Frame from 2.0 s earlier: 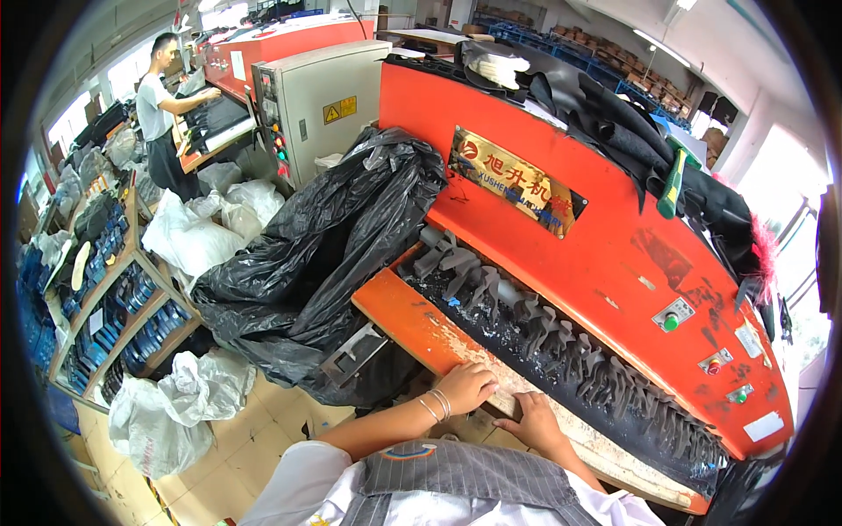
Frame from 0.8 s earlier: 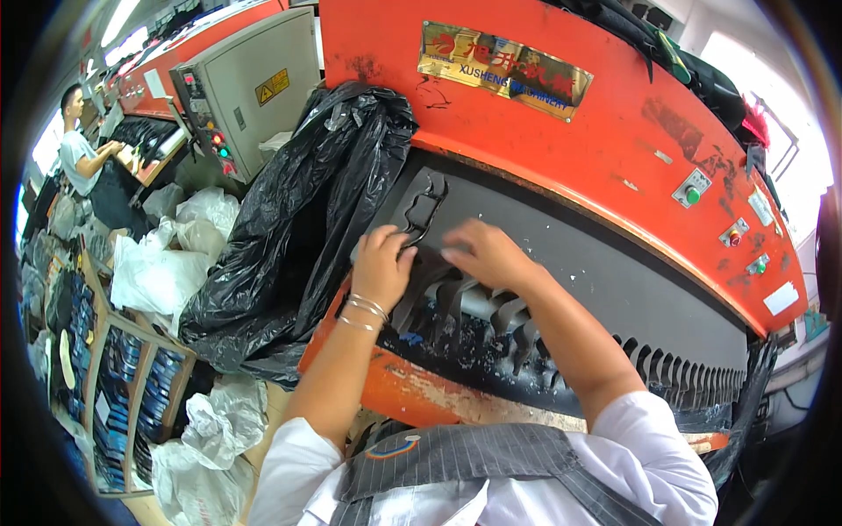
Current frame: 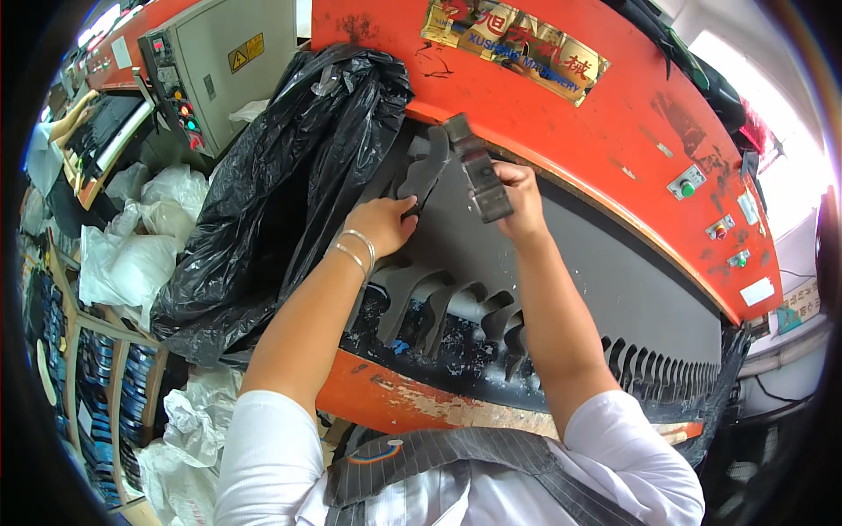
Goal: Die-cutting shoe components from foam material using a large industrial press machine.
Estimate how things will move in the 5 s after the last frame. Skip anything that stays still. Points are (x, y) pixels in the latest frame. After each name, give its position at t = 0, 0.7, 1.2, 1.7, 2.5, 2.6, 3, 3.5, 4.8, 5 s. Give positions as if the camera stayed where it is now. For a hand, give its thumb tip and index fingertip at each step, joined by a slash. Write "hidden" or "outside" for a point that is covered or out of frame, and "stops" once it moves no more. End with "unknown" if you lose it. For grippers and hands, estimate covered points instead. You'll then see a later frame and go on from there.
wavy metal cutting die: (479, 168) (447, 198) (480, 208) hidden hidden hidden hidden hidden (456, 208) (551, 156)
wavy gray foam cutout: (426, 168) (373, 183) (443, 390) (715, 319) (578, 402) (579, 402) (552, 415) stops
orange-edged sliding press table: (480, 368) (480, 368) (480, 368) (480, 368) (480, 368) (480, 368) (545, 335) (551, 330) (509, 381) (509, 381)
large gray foam sheet: (579, 270) (579, 270) (569, 277) (562, 280) stops
left hand: (411, 220)/(413, 200) (363, 213)/(336, 188) (470, 362)/(475, 348) (660, 336)/(668, 318) (528, 388)/(530, 366) (520, 396)/(515, 380) (517, 398)/(508, 392) (517, 381)/(508, 374) (448, 259)/(439, 222) (452, 247)/(444, 222)
right hand: (480, 194)/(478, 193) (414, 254)/(452, 210) (442, 248)/(472, 205) (723, 319)/(731, 315) (668, 366)/(679, 354) (619, 395)/(632, 377) (524, 424)/(545, 404) (524, 408)/(548, 392) (462, 206)/(458, 207) (568, 163)/(549, 162)

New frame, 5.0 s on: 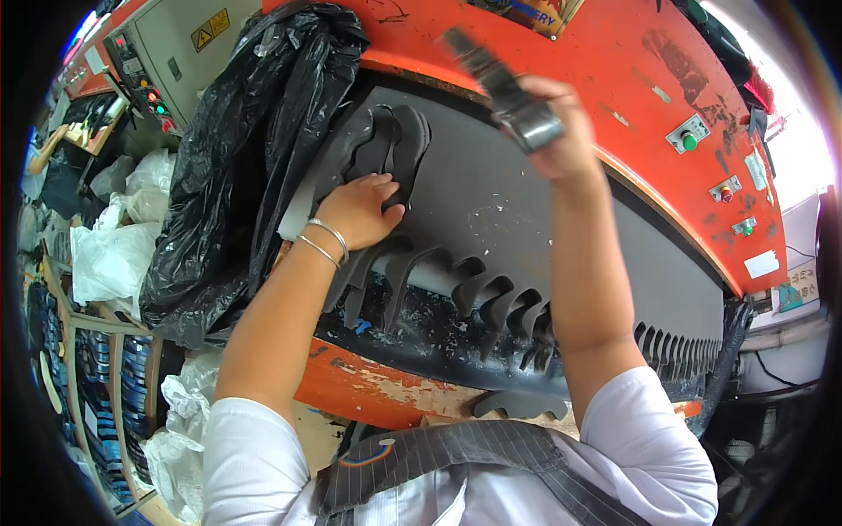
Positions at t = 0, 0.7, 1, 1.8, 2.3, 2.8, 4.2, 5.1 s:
wavy metal cutting die: (507, 92) (451, 184) (429, 188) hidden hidden hidden (415, 177) (477, 180)
orange-edged sliding press table: (487, 366) (487, 366) (487, 366) (487, 366) (487, 366) (540, 340) (492, 364) (492, 364)
large gray foam sheet: (526, 237) (526, 237) (544, 249) (554, 252) stops
left hand: (408, 210)/(401, 183) (409, 156)/(418, 127) (406, 152)/(414, 123) (708, 267)/(693, 264) (515, 367)/(501, 365) (482, 381)/(473, 375) (418, 226)/(407, 219) (442, 164)/(451, 143)
right hand: (529, 98)/(504, 98) (419, 243)/(455, 192) (421, 236)/(455, 188) (767, 295)/(768, 304) (622, 370)/(638, 353) (504, 412)/(529, 390) (433, 195)/(442, 186) (483, 217)/(479, 200)

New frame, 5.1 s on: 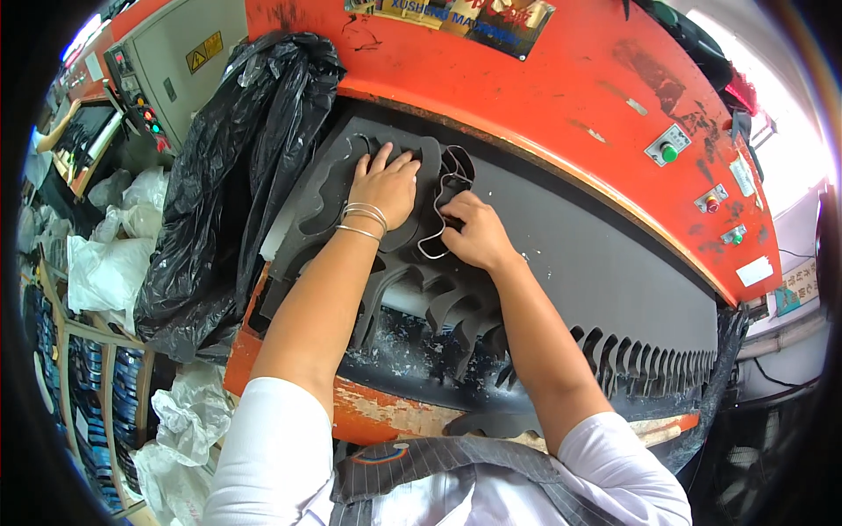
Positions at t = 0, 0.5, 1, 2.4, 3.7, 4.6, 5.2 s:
wavy metal cutting die: (447, 195) (438, 202) (411, 201) (411, 201) (411, 201) (473, 192) (465, 215)
orange-edged sliding press table: (467, 384) (467, 384) (467, 384) (503, 380) (478, 392) stops
left hand: (407, 180)/(416, 158) (403, 180)/(418, 151) (456, 195)/(451, 185) (436, 455)/(428, 445) (415, 265)/(405, 253) (428, 205)/(434, 188) (427, 198)/(444, 172)
right hand: (446, 231)/(443, 214) (412, 266)/(447, 214) (550, 324)/(600, 270) (453, 494)/(464, 468) (451, 278)/(451, 257) (488, 220)/(481, 211) (433, 284)/(469, 227)

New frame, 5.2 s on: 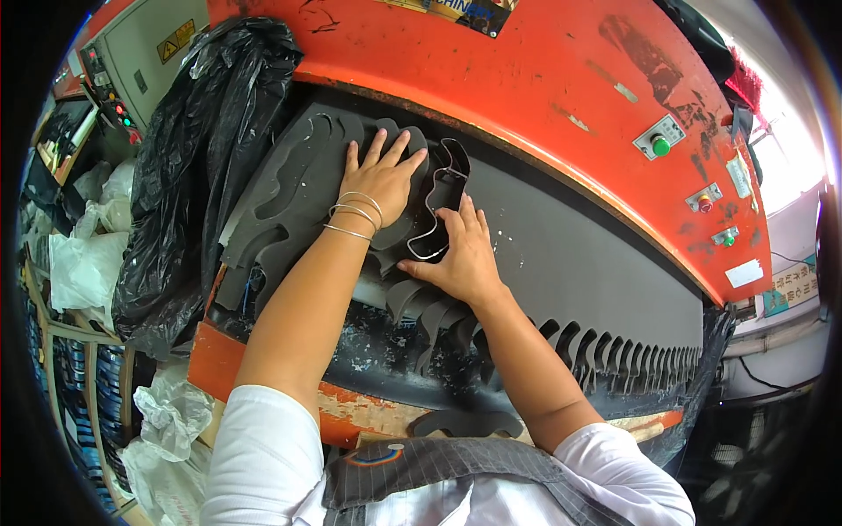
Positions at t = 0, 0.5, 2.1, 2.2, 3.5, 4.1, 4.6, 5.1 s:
wavy metal cutting die: (439, 197) (437, 218) (437, 218) (437, 218) (437, 218) (429, 170) (501, 145) (459, 177)
orange-edged sliding press table: (447, 379) (447, 379) (447, 379) (447, 379) (493, 319) (449, 340) stops
left hand: (401, 179)/(420, 152) (424, 179)/(425, 165) (515, 321)/(499, 316) (486, 332)/(469, 329) (429, 380)/(412, 371) (415, 214)/(404, 209) (426, 177)/(442, 157) (430, 167)/(441, 145)
right hand: (405, 269)/(443, 210) (504, 325)/(551, 246) (678, 304)/(680, 296) (670, 302)/(670, 293) (467, 410)/(490, 389) (419, 186)/(430, 172) (502, 174)/(495, 167) (427, 236)/(460, 193)

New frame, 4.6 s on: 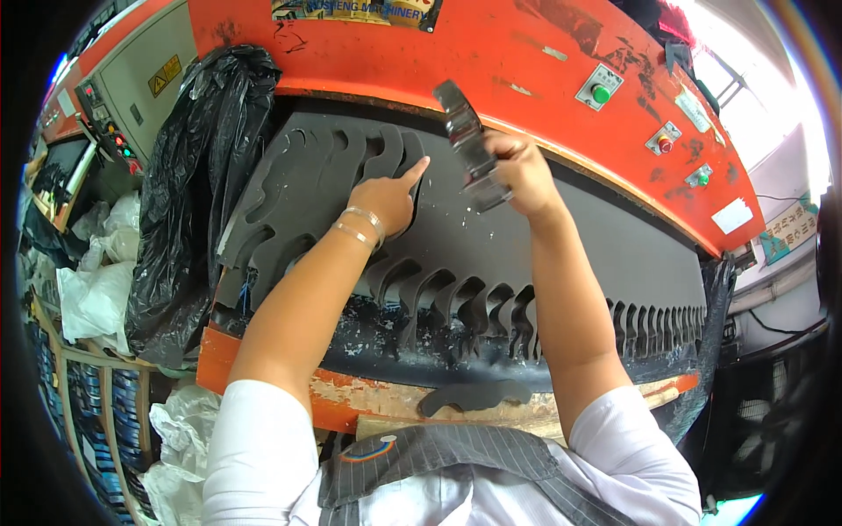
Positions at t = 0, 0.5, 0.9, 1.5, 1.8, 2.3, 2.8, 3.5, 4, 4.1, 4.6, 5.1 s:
wavy metal cutting die: (471, 145) (437, 190) (448, 201) hidden hidden hidden hidden (475, 258) (446, 224) (463, 196) (522, 208) (510, 229)
orange-edged sliding press table: (460, 364) (460, 364) (460, 364) (460, 364) (460, 364) (554, 337) (537, 346) (527, 363) (518, 394) stops
large gray foam sheet: (493, 243) (493, 243) (515, 235) (528, 260) stops
left hand: (404, 196)/(418, 172) (407, 184)/(416, 159) (416, 176)/(424, 152) (670, 254)/(660, 251) (666, 268)/(653, 275) (475, 426)/(460, 424) (448, 435)/(430, 430) (464, 426)/(438, 424) (439, 268)/(417, 268) (469, 247)/(447, 245) (451, 222)/(464, 200) (453, 225)/(471, 207)
right hand: (483, 177)/(473, 171) (415, 259)/(444, 206) (423, 254)/(453, 203) (737, 274)/(737, 281) (730, 284)/(738, 286) (516, 461)/(522, 434) (493, 448)/(509, 428) (510, 441)/(527, 414) (450, 241)/(448, 228) (467, 234)/(464, 223) (513, 233)/(506, 224) (479, 300)/(501, 238)

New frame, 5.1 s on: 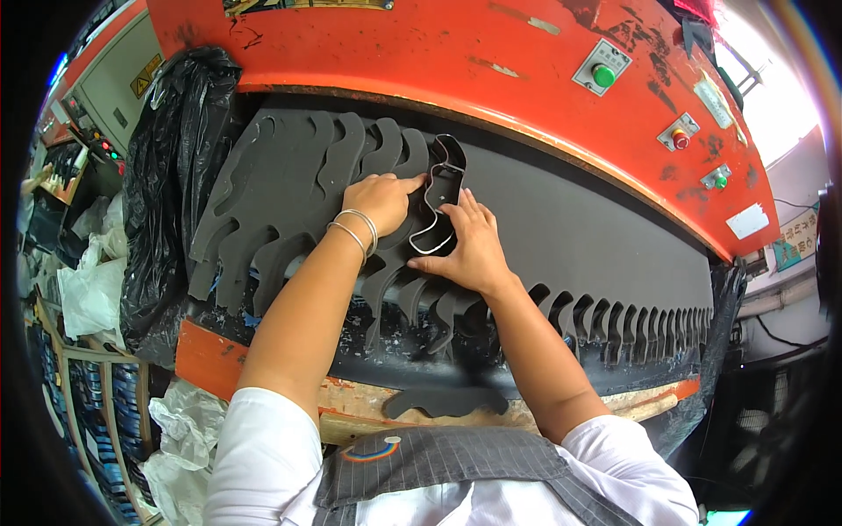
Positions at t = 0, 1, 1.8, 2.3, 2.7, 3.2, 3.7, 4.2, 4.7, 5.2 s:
wavy metal cutting die: (438, 193) hidden hidden hidden hidden (427, 201) (429, 179) (474, 199) (467, 202) (462, 203)
orange-edged sliding press table: (441, 368) (441, 368) (494, 345) (482, 342) (482, 336) (462, 373) stops
left hand: (398, 194)/(421, 178) (661, 205)/(627, 210) (406, 379)/(395, 377) (412, 366)/(399, 359) (412, 355)/(398, 346) (429, 297)/(415, 288) (439, 220)/(425, 209) (437, 200)/(453, 188) (429, 208)/(447, 191) (439, 180)/(438, 164)
right hand: (416, 266)/(445, 207) (756, 255)/(754, 268) (436, 427)/(437, 398) (503, 394)/(519, 375) (495, 384)/(517, 361) (478, 345)/(482, 318) (438, 203)/(436, 194) (474, 230)/(470, 217) (442, 271)/(467, 212) (504, 269)/(544, 199)

